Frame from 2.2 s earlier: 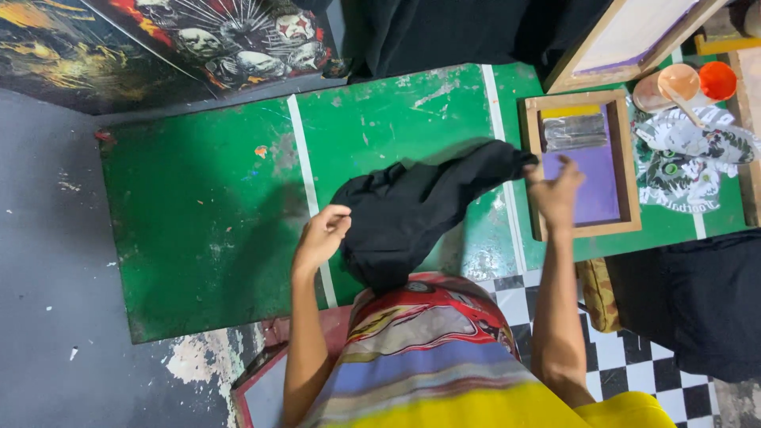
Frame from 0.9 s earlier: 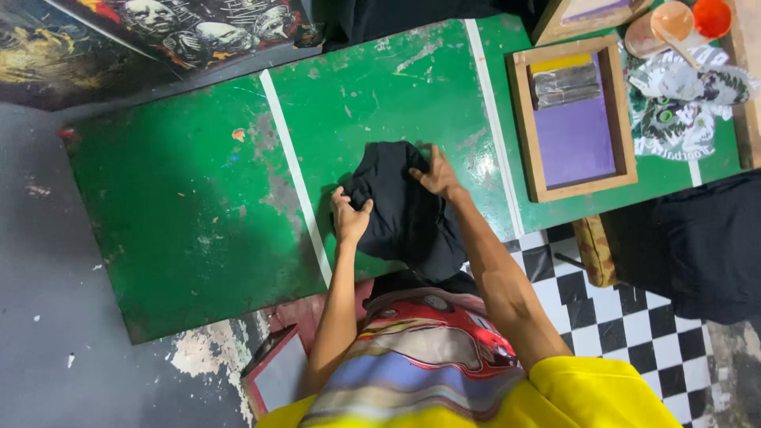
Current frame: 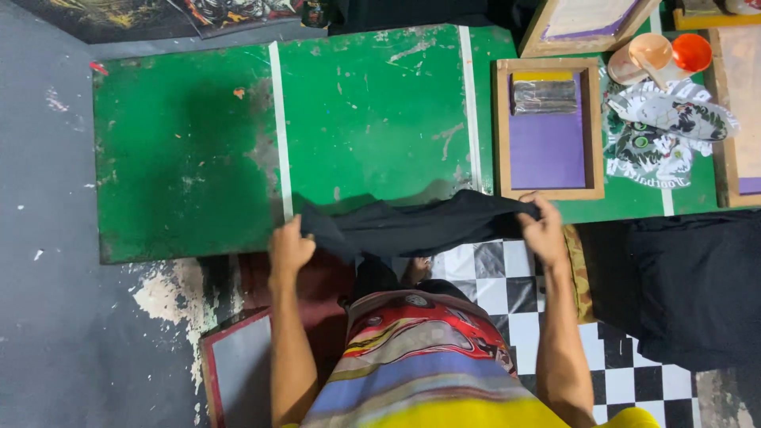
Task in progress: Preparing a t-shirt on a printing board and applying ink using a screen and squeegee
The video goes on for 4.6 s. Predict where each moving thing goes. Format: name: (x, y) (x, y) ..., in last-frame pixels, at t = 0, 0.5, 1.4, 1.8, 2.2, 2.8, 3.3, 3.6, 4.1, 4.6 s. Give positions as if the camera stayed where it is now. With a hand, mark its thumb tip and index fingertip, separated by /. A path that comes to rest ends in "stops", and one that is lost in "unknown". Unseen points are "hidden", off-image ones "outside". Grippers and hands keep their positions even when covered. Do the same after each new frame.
black t-shirt: (410, 228) (396, 198) (400, 220) (387, 214) (370, 149) (355, 137) (359, 149) (361, 136) (364, 134) (379, 135)
left hand: (310, 237)/(301, 220) (309, 201)/(279, 183) (311, 218)/(302, 207) (278, 211)/(256, 204) (294, 89)/(264, 67) (312, 141)/(296, 132) (312, 214)/(308, 216) (307, 213)/(307, 215) (289, 209)/(283, 210) (330, 90)/(318, 75)
right hand: (519, 213)/(518, 205) (471, 171)/(475, 171) (497, 208)/(501, 205) (493, 177)/(499, 173) (444, 62)/(475, 50) (389, 89)/(399, 82) (306, 70)/(308, 52) (317, 41)/(316, 41) (282, 26)/(276, 9) (407, 95)/(422, 71)

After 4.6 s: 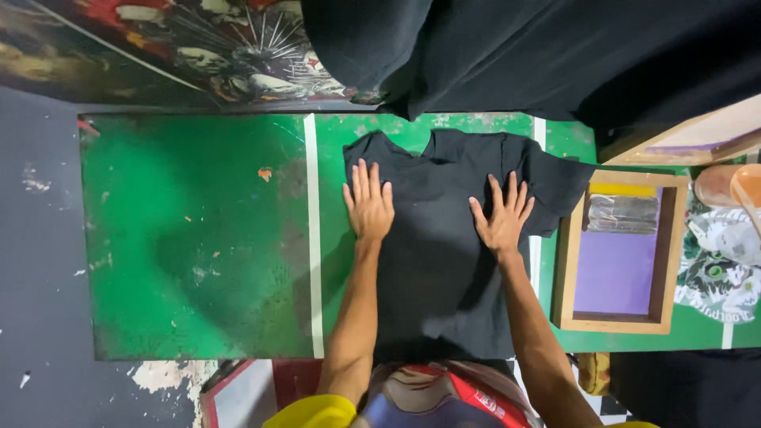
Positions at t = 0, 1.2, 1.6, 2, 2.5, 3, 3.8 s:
black t-shirt: (438, 244) (423, 222) (424, 226) (427, 225) (422, 235) (407, 249) (408, 224)
left hand: (388, 185)/(375, 165) (325, 289)/(327, 291) (328, 290)/(326, 296) (359, 262)/(347, 249) (458, 129)/(456, 108) (429, 87)/(419, 93) (353, 239)/(343, 224)
right hand: (472, 200)/(491, 176) (515, 299)/(512, 305) (507, 311)/(513, 315) (476, 317)/(489, 318) (469, 323)/(471, 326) (468, 349)/(458, 352) (460, 308)/(467, 314)

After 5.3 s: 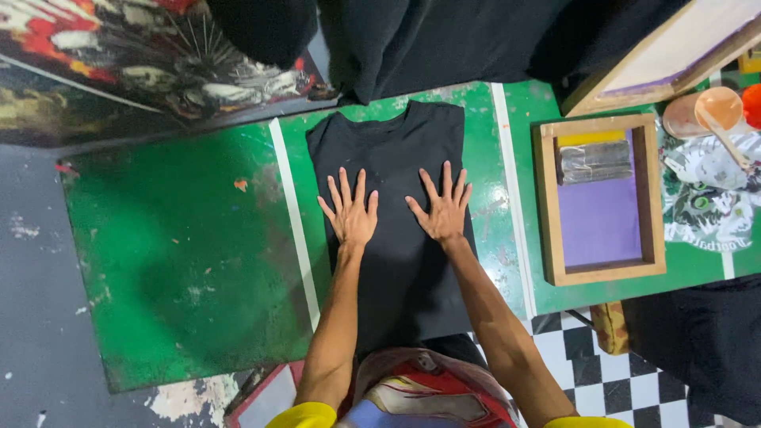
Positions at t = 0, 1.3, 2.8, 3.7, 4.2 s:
small wooden screen frame with purple mesh: (598, 200) (600, 206) (397, 234) stops
metal squeegee with yellow blade: (593, 157) (593, 157) (593, 157) (593, 157) (380, 189)
left hand: (374, 195)/(363, 172) (563, 204)/(556, 200) (351, 237)/(338, 230) (370, 236)/(358, 193) (377, 205)/(385, 180)
right hand: (407, 199)/(421, 168) (642, 189)/(656, 181) (443, 226)/(454, 202) (437, 228)/(450, 205) (441, 230)/(444, 208)

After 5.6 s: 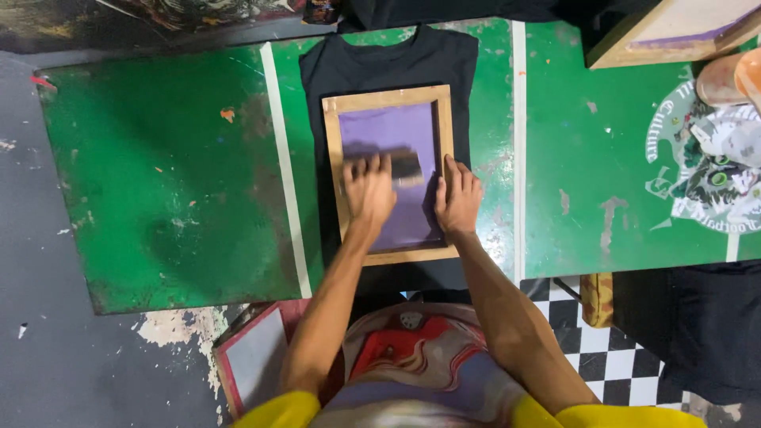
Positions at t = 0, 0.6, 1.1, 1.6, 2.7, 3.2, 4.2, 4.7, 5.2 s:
metal squeegee with yellow blade: (383, 168) (386, 195) (380, 161) (383, 176) (382, 177) (386, 191) (384, 206) (386, 141) (385, 140)
left hand: (389, 192)/(385, 155) (385, 195)/(388, 181) (380, 177)/(383, 149) (381, 177)/(386, 157) (387, 190)/(386, 160) (392, 213)/(388, 180) (384, 224)/(385, 188) (383, 159)/(387, 126) (394, 227)/(386, 189)

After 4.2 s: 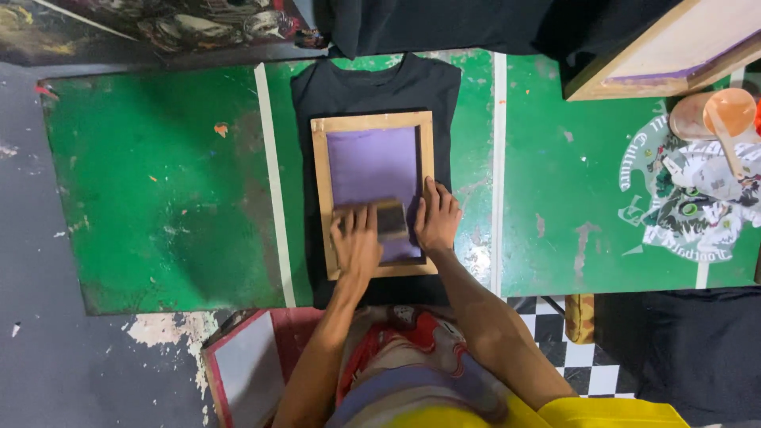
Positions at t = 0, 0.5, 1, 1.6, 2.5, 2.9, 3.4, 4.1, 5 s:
small wooden screen frame with purple mesh: (376, 195) (376, 195) (376, 195) (378, 201) (372, 218) (373, 221) (375, 213) stops
metal squeegee with yellow blade: (371, 221) (375, 160) (373, 158) (373, 158) (373, 158) (373, 158) (373, 158) (373, 158) (378, 259)
left hand: (371, 239)/(372, 204) (372, 176)/(376, 145) (380, 242)/(372, 205) (355, 284)/(364, 260) (349, 288)/(349, 269) (350, 293)/(350, 274) (358, 284)/(349, 269) (367, 204)/(374, 177) (377, 274)/(388, 243)
right hand: (422, 200)/(429, 178) (424, 203)/(430, 182) (425, 199)/(431, 179) (405, 296)/(420, 259) (414, 295)/(421, 273) (418, 294)/(424, 274) (416, 292)/(419, 273) (428, 227)/(436, 210) (426, 227)/(430, 209)

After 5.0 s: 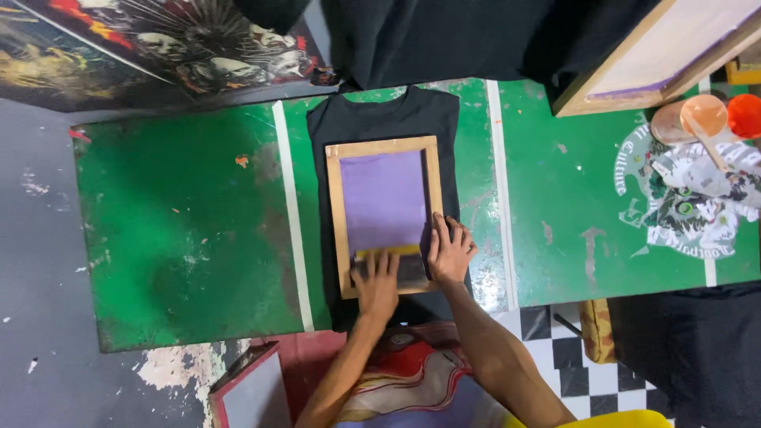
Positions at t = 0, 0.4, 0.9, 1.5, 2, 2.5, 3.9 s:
metal squeegee with yellow blade: (388, 267) (384, 207) (383, 190) (386, 227) (384, 201) (388, 261) (379, 177)
left hand: (388, 283)/(397, 251) (381, 219)/(394, 192) (382, 204)/(392, 177) (388, 245)/(394, 210) (382, 209)/(391, 186) (390, 276)/(396, 241) (378, 194)/(388, 164)

